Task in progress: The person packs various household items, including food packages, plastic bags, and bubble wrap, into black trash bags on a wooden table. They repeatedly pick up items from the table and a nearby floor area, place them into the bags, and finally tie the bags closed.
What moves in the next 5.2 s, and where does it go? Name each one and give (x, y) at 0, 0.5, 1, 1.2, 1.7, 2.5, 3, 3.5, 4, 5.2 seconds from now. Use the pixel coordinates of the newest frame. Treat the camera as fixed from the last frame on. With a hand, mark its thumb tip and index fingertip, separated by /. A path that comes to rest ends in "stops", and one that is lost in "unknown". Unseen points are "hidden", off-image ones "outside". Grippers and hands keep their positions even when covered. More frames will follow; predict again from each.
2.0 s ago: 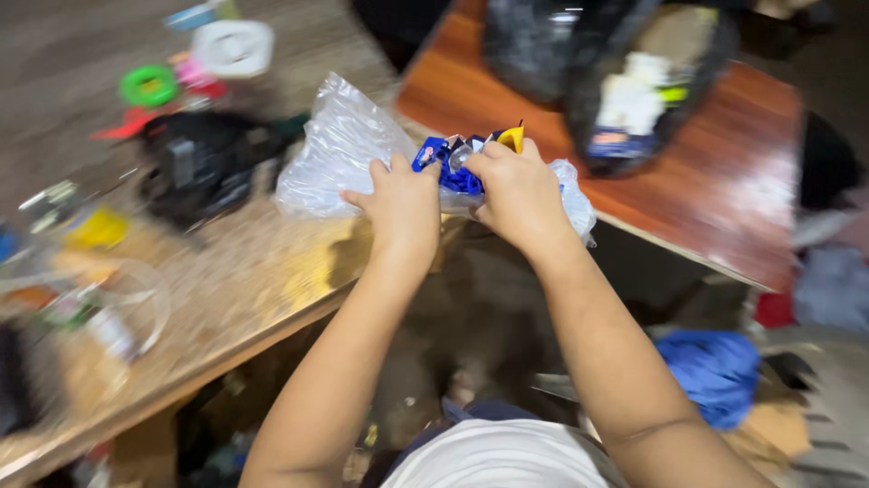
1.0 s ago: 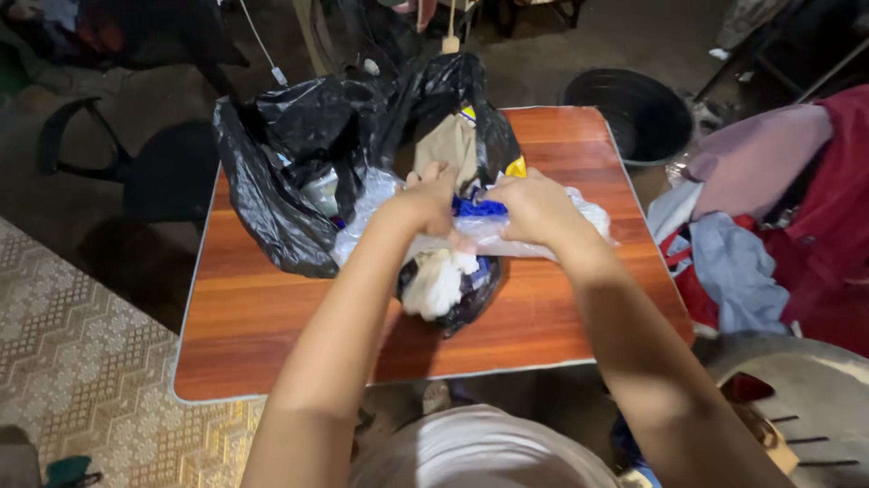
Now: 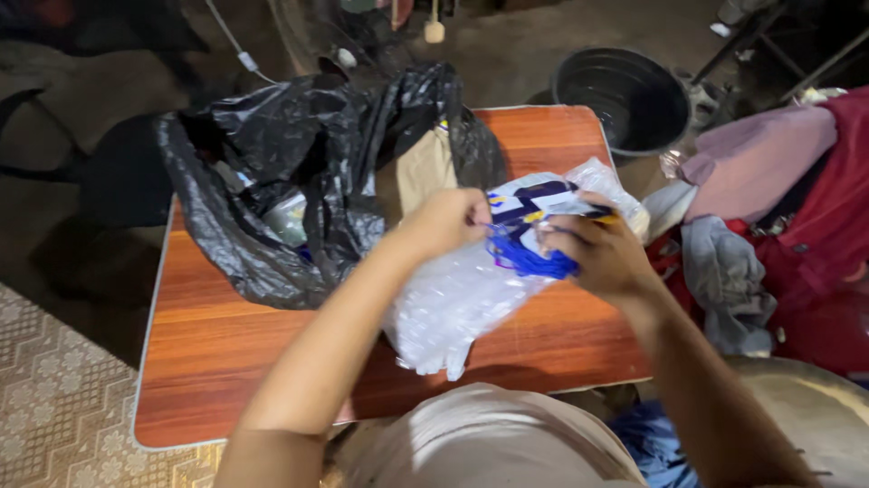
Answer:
large black trash bag: (265, 190) (265, 190) (265, 190) (265, 190) (265, 190) (265, 190) (279, 204) (227, 185) stops
long clear plastic bag: (462, 298) (512, 343) stops
yellow and navy snack wrappers: (543, 201) (557, 233) (590, 221) (598, 214) (556, 191) (340, 155) (274, 210) (234, 225) stops
tangle of blue yarn: (530, 255) (557, 285) (572, 276) (577, 279) (566, 271) (524, 281) stops
crumpled white plastic bag: (448, 359) hidden hidden hidden hidden (428, 339) (428, 339) (428, 339) (445, 332) (259, 169)
clear wrapper with pink and blue print: (604, 190) (566, 257) stops
left hand: (483, 234)/(480, 223) (517, 280)/(514, 268) (490, 260)/(486, 247) (517, 281)/(494, 220) (543, 202)/(513, 181) (303, 177)/(279, 162) (200, 261)/(150, 216) (180, 253)/(95, 204) (433, 342)/(436, 305) (266, 195)/(251, 183)
right hand: (557, 259)/(548, 246) (583, 310)/(557, 261) (602, 249)/(613, 220) (608, 226)/(622, 207) (558, 221)/(595, 194) (347, 161)/(353, 147) (275, 212)/(279, 194) (303, 199)/(317, 171) (459, 351)/(451, 304) (295, 194)/(297, 158)

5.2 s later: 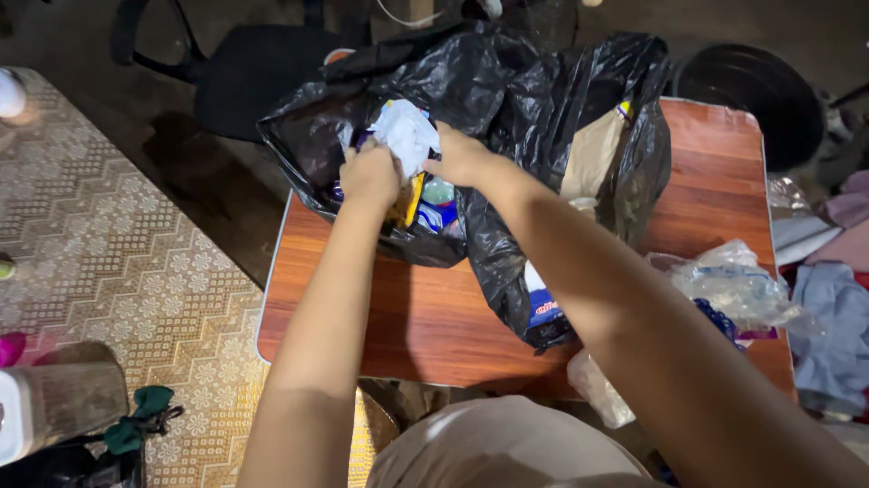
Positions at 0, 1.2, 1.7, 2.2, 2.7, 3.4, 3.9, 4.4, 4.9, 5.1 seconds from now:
tangle of blue yarn: (716, 320) (723, 350) (634, 198) (425, 158) (434, 193) stops
crumpled white plastic bag: (405, 133) (339, 150) stops
clear wrapper with pink and blue print: (733, 294) (733, 294) (733, 294) (733, 294) (733, 294) (727, 305) (740, 198) (455, 142) (398, 166) (417, 175)
left hand: (396, 159)/(383, 142) (680, 348)/(714, 330) (561, 190)/(580, 165) (426, 187)/(411, 132) (532, 155)/(525, 74) (711, 268)/(733, 261) (638, 119)/(649, 95) (418, 145)/(393, 53) (392, 201)/(391, 159) (423, 209)/(405, 172)
right hand: (424, 164)/(432, 124) (692, 360)/(698, 344) (589, 225)/(604, 193) (428, 190)/(431, 145) (562, 214)/(567, 181) (772, 303)/(785, 295) outside (539, 68)/(545, 35) (437, 180)/(427, 170) (461, 148)/(452, 136)

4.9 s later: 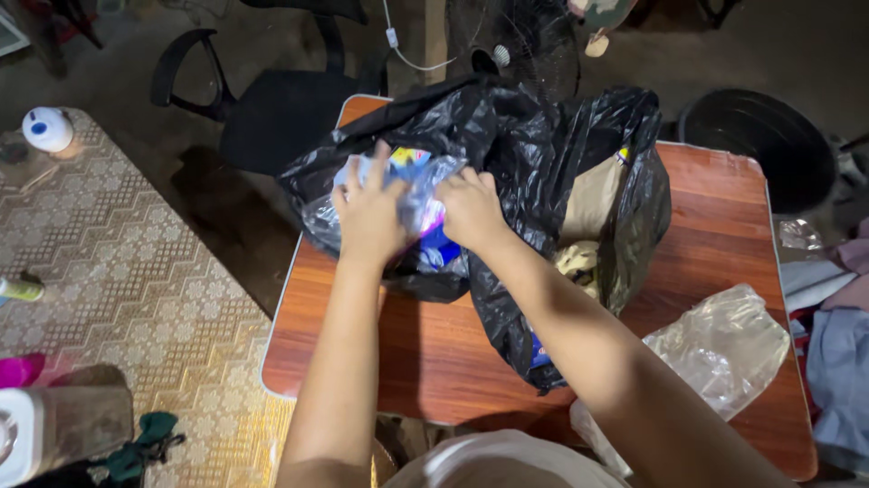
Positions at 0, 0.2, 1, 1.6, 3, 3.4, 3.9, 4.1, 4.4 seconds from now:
large black trash bag: (407, 176) (412, 173) (415, 177) (416, 171) (416, 171) (407, 232) (395, 181) (383, 171) (383, 152)
long clear plastic bag: (699, 363) (699, 363) (699, 363) (699, 363) (487, 250) (281, 35) (387, 163) (441, 138) (437, 153)
clear wrapper with pink and blue print: (414, 192) (432, 202) (432, 174) (424, 162) hidden hidden hidden hidden hidden
left hand: (407, 225)/(408, 185) (436, 234)/(420, 198) (465, 205)/(481, 153) (495, 191)/(474, 157) (452, 221)/(433, 189) (362, 219)/(345, 209) (308, 218)/(277, 170) (293, 230)/(257, 155) (301, 236)/(262, 155)
right hand: (451, 206)/(441, 197) (475, 177)/(467, 165) (531, 115)/(531, 108) (551, 220)/(562, 175) (530, 261)/(526, 207) (407, 112)/(398, 68) (414, 207)/(385, 200) (437, 200)/(421, 208) (440, 224)/(423, 224)

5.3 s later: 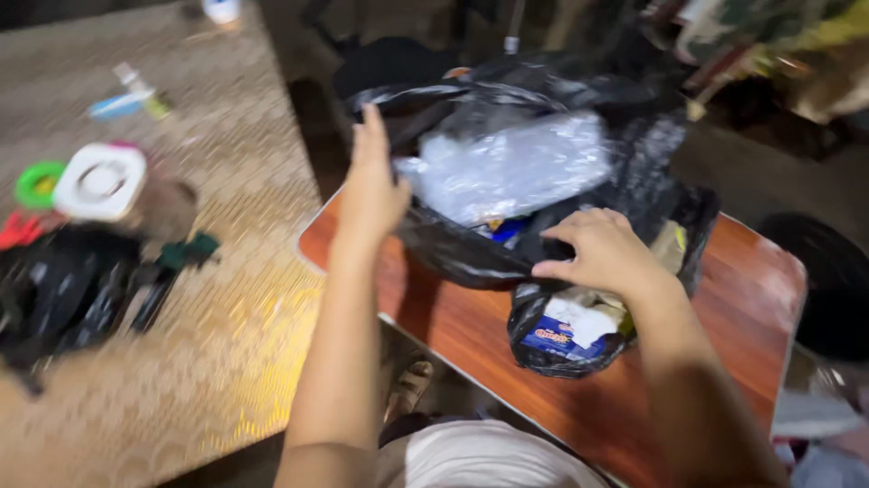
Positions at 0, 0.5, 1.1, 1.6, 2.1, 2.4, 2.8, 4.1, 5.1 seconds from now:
left hand: (403, 173)/(359, 101) (288, 251)/(158, 209) unknown
right hand: (543, 270)/(548, 233) (339, 287)/(347, 179) outside outside outside outside outside outside outside

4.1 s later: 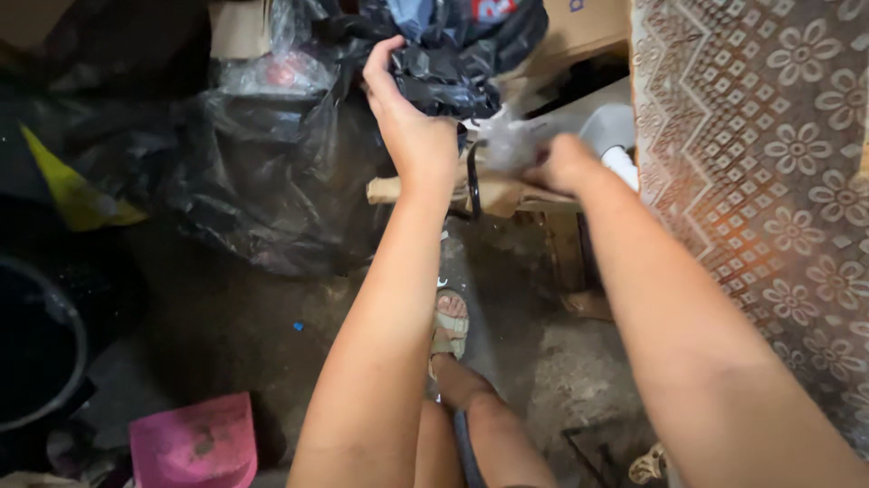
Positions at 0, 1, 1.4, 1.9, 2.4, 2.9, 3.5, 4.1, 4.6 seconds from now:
crumpled black plastic with red label: (448, 47) (413, 63) (342, 67) (376, 65) (419, 64) (410, 75) (278, 116) (477, 96) hidden
clear bubble wrap: (513, 140) (524, 52) (474, 53) (509, 63) (551, 73) (540, 78) (445, 66) (731, 146) outside
small green and white packet: hidden (502, 152) (522, 164) (558, 177) (559, 164) (560, 166) (479, 169) hidden hidden
left hand: (444, 106)/(391, 39) (497, 109)/(371, 28) (434, 90)/(348, 50) (466, 105)/(380, 56) (507, 117)/(425, 57) (500, 119)/(415, 65) (406, 169)/(298, 144) (562, 226)/(474, 169) outside
right hand: (522, 171)/(540, 155) (541, 56)/(493, 21) (528, 163)/(526, 137) (578, 178)/(590, 171) (549, 174)/(590, 155) (565, 174)/(601, 178) (502, 133)/(484, 109) (779, 168)/(706, 133) outside

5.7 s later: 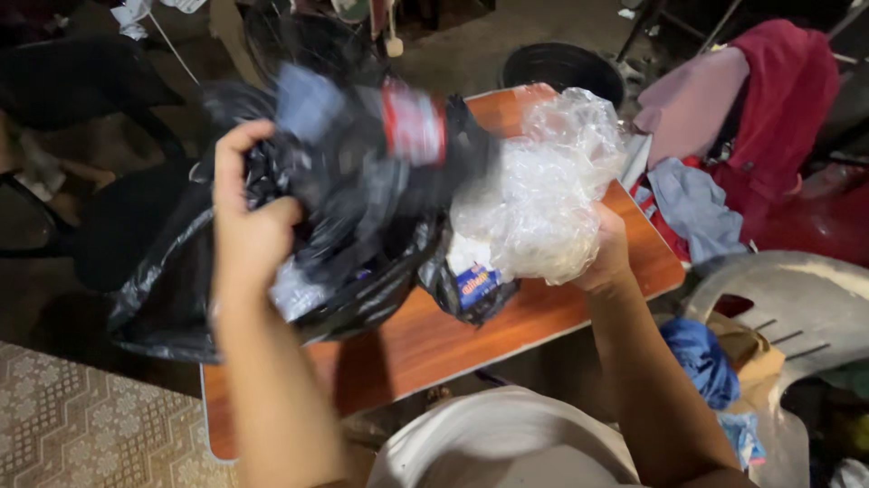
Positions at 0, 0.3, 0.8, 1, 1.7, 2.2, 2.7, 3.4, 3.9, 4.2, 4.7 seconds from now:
large black trash bag: (285, 278) (285, 278) (285, 278) (286, 222) (288, 209) (258, 181) (260, 188) (249, 152) (264, 172) (244, 175) (216, 178)
crumpled black plastic with red label: (367, 149) (328, 254) (334, 221) (284, 230) (284, 230) (284, 230) (284, 230) hidden hidden hidden hidden
clear bubble wrap: (543, 190) (483, 168) (389, 109) (235, 141) (266, 173) (281, 183) (263, 175) (264, 181) (216, 128) stops
small green and white packet: hidden hidden (384, 56) (204, 110) (254, 156) (276, 180) (277, 121) stops
left hand: (295, 220)/(279, 141) (289, 247)/(307, 195) (311, 211)/(310, 148) (268, 173)/(244, 87) (184, 114)/(174, 97) (152, 41)/(136, 47) (334, 170)/(333, 141) (333, 230)/(351, 193) (346, 182)/(330, 121) (168, 193)/(137, 176) outside
right hand: (582, 203)/(548, 191) (531, 183)/(500, 172) (423, 168)/(424, 115) (331, 188)/(288, 157) (326, 223)/(298, 187) (335, 237)/(301, 204) (389, 140)/(403, 122) (409, 79)/(405, 85) (397, 86)/(398, 85) (359, 222)/(331, 163) (384, 174)/(380, 168)

